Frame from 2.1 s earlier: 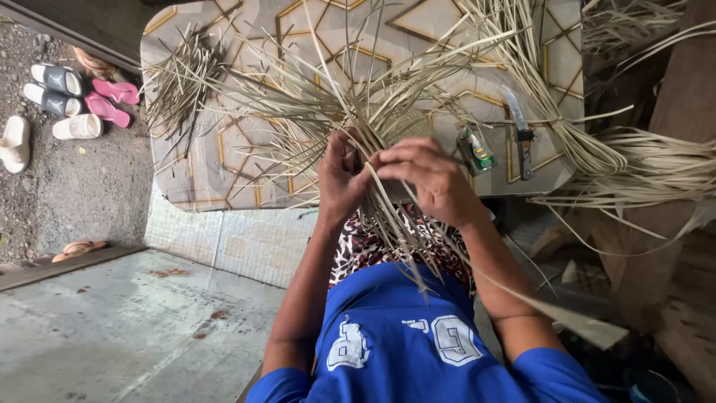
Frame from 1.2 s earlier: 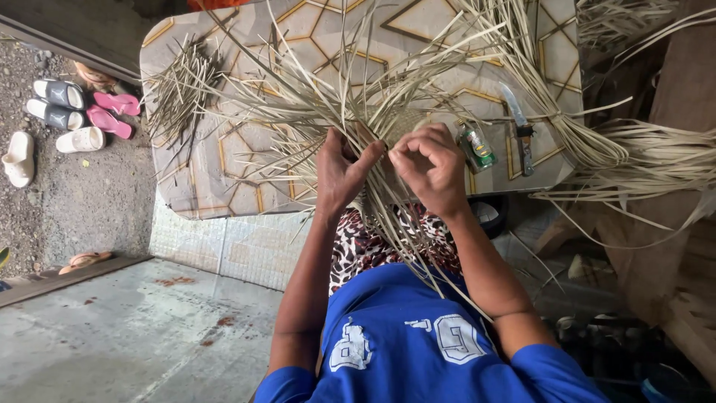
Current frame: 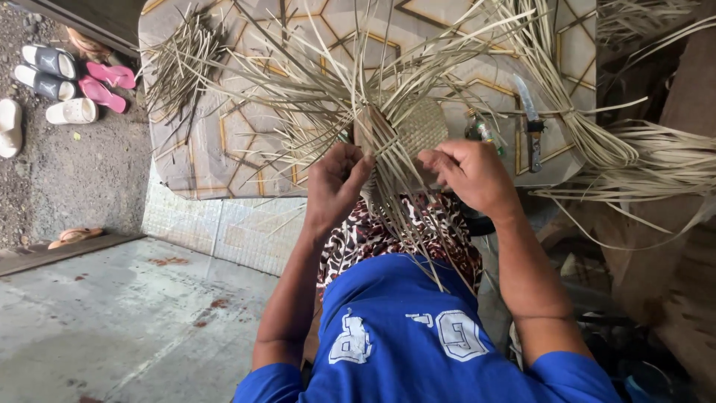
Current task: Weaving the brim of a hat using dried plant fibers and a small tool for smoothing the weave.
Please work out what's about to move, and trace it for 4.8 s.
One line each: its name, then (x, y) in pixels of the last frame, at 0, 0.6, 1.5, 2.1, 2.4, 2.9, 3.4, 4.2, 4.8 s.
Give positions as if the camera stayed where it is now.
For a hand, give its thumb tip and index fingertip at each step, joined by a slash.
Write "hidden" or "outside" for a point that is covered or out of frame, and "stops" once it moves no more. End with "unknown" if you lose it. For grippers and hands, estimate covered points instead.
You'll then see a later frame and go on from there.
partly woven straw hat: (397, 141) (392, 150) (384, 141) (387, 136) (388, 130) (393, 129) (390, 141) (388, 146) (398, 144)
left hand: (371, 159)/(368, 165) (377, 165)/(370, 167) (379, 157)/(365, 151) (365, 145)/(361, 141) (376, 142)/(354, 131) (378, 143)/(371, 136) (383, 143)/(368, 125) (388, 145)/(369, 129) (390, 138)/(388, 125)
right hand: (420, 153)/(429, 172) (372, 111)/(375, 123) (390, 180)/(388, 176) (371, 153)/(369, 140) (389, 136)/(377, 137) (380, 144)/(370, 110) (384, 135)/(378, 137) (397, 149)/(388, 156) (388, 129)/(386, 116)

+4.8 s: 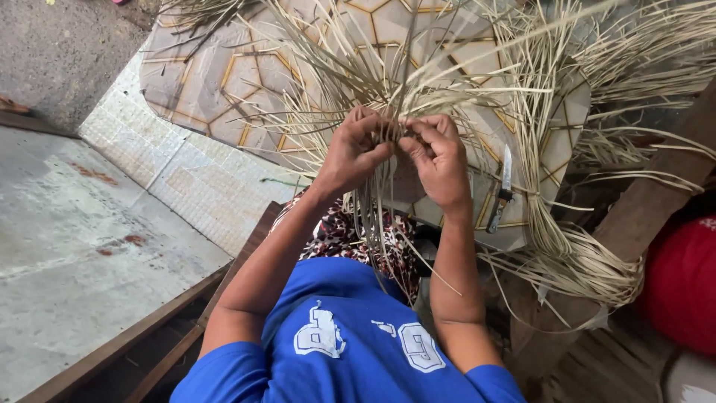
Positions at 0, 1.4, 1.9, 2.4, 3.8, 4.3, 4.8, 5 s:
left hand: (394, 149)/(398, 136) (403, 149)/(394, 118) (406, 149)/(397, 118) (409, 143)/(399, 116) (382, 160)/(383, 156) (383, 158)/(378, 164) (376, 154)/(382, 137) (382, 153)/(383, 141)
right hand: (401, 139)/(403, 127) (404, 110)/(400, 112) (399, 103)/(400, 104) (439, 196)/(437, 201) (305, 232)/(301, 236) (405, 163)/(387, 161) (417, 99)/(421, 115) (371, 185)/(383, 182)

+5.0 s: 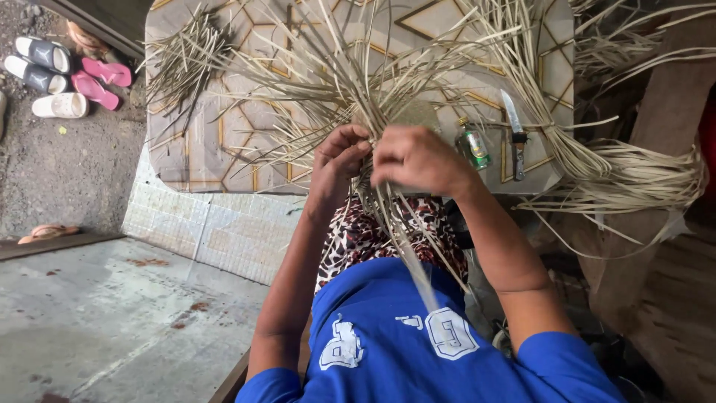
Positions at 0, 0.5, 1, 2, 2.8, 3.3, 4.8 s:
left hand: (369, 144)/(366, 132) (365, 141)/(365, 131) (377, 135)/(364, 121) (369, 126)/(359, 118) (374, 128)/(356, 113) (379, 132)/(371, 117) (358, 127)/(360, 143)
right hand: (370, 178)/(380, 171) (362, 125)/(364, 120) (386, 120)/(380, 116) (379, 139)/(389, 136) (386, 136)/(385, 137) (377, 108)/(379, 110) (317, 191)/(315, 192)

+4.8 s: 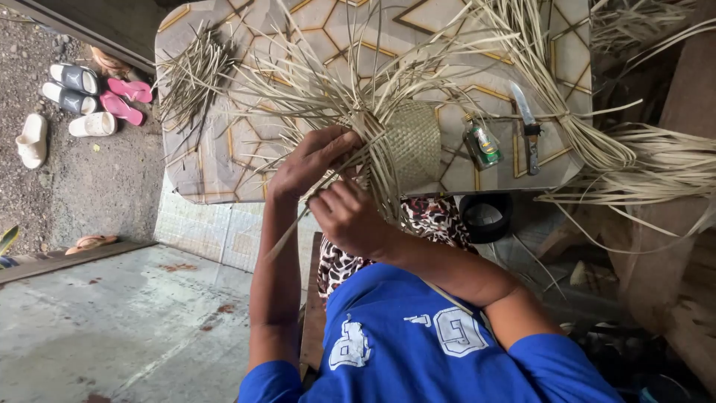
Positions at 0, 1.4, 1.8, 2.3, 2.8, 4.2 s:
left hand: (352, 136)/(358, 151) (357, 146)/(358, 141) (359, 143)/(358, 138) (365, 139)/(362, 133) (372, 140)/(355, 122) (369, 135)/(362, 129)
right hand: (318, 200)/(317, 202) (351, 133)/(358, 128) (381, 161)/(381, 161) (362, 137)/(361, 124) (369, 115)/(369, 117) (371, 132)/(377, 129)

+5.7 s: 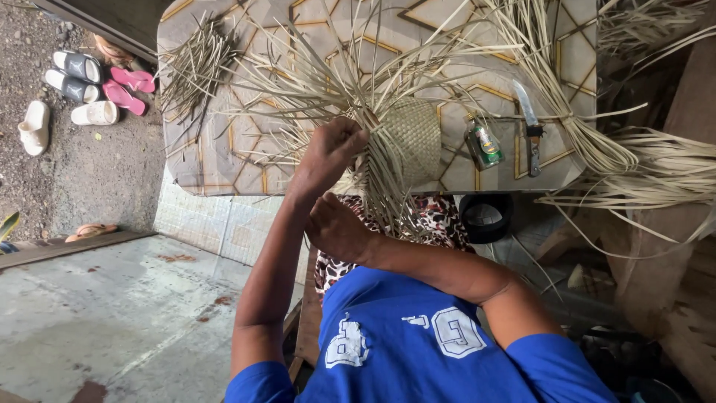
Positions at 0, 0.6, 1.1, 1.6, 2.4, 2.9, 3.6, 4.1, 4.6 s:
left hand: (366, 137)/(362, 142) (364, 140)/(361, 142) (355, 148)/(355, 131) (356, 148)/(357, 137) (365, 132)/(364, 126) (364, 126)/(362, 125) (372, 126)/(369, 121) (370, 128)/(367, 119) (380, 128)/(366, 118)
right hand: (310, 215)/(310, 218) (401, 153)/(376, 131) (351, 73)/(365, 70) (356, 124)/(358, 119) (364, 136)/(368, 127) (371, 140)/(374, 136) (366, 116)/(365, 114) (369, 112)/(370, 112) (374, 118)/(376, 119)

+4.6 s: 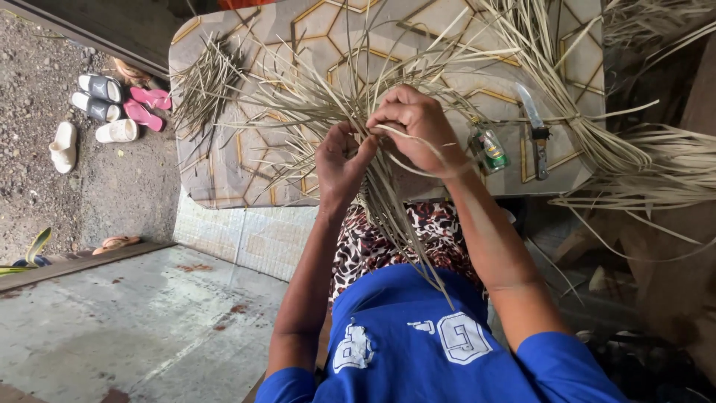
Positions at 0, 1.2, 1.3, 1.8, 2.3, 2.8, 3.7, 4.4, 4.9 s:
partly woven straw hat: (395, 147) (390, 145) (385, 147) (389, 148) (385, 149) (383, 150) (388, 150) (380, 152) (382, 152)
left hand: (377, 137)/(364, 128) (357, 142)/(360, 144) (356, 139)/(360, 144) (358, 146)/(361, 149) (357, 147)/(356, 139) (361, 143)/(353, 134) (366, 139)/(359, 128) (369, 137)/(358, 136) (362, 138)/(361, 148)
right hand: (370, 128)/(372, 129) (359, 182)/(343, 196) (384, 131)/(381, 127) (342, 115)/(351, 115) (351, 129)/(356, 126) (377, 167)/(378, 172) (360, 133)/(364, 130) (376, 163)/(383, 168) (361, 138)/(365, 140)

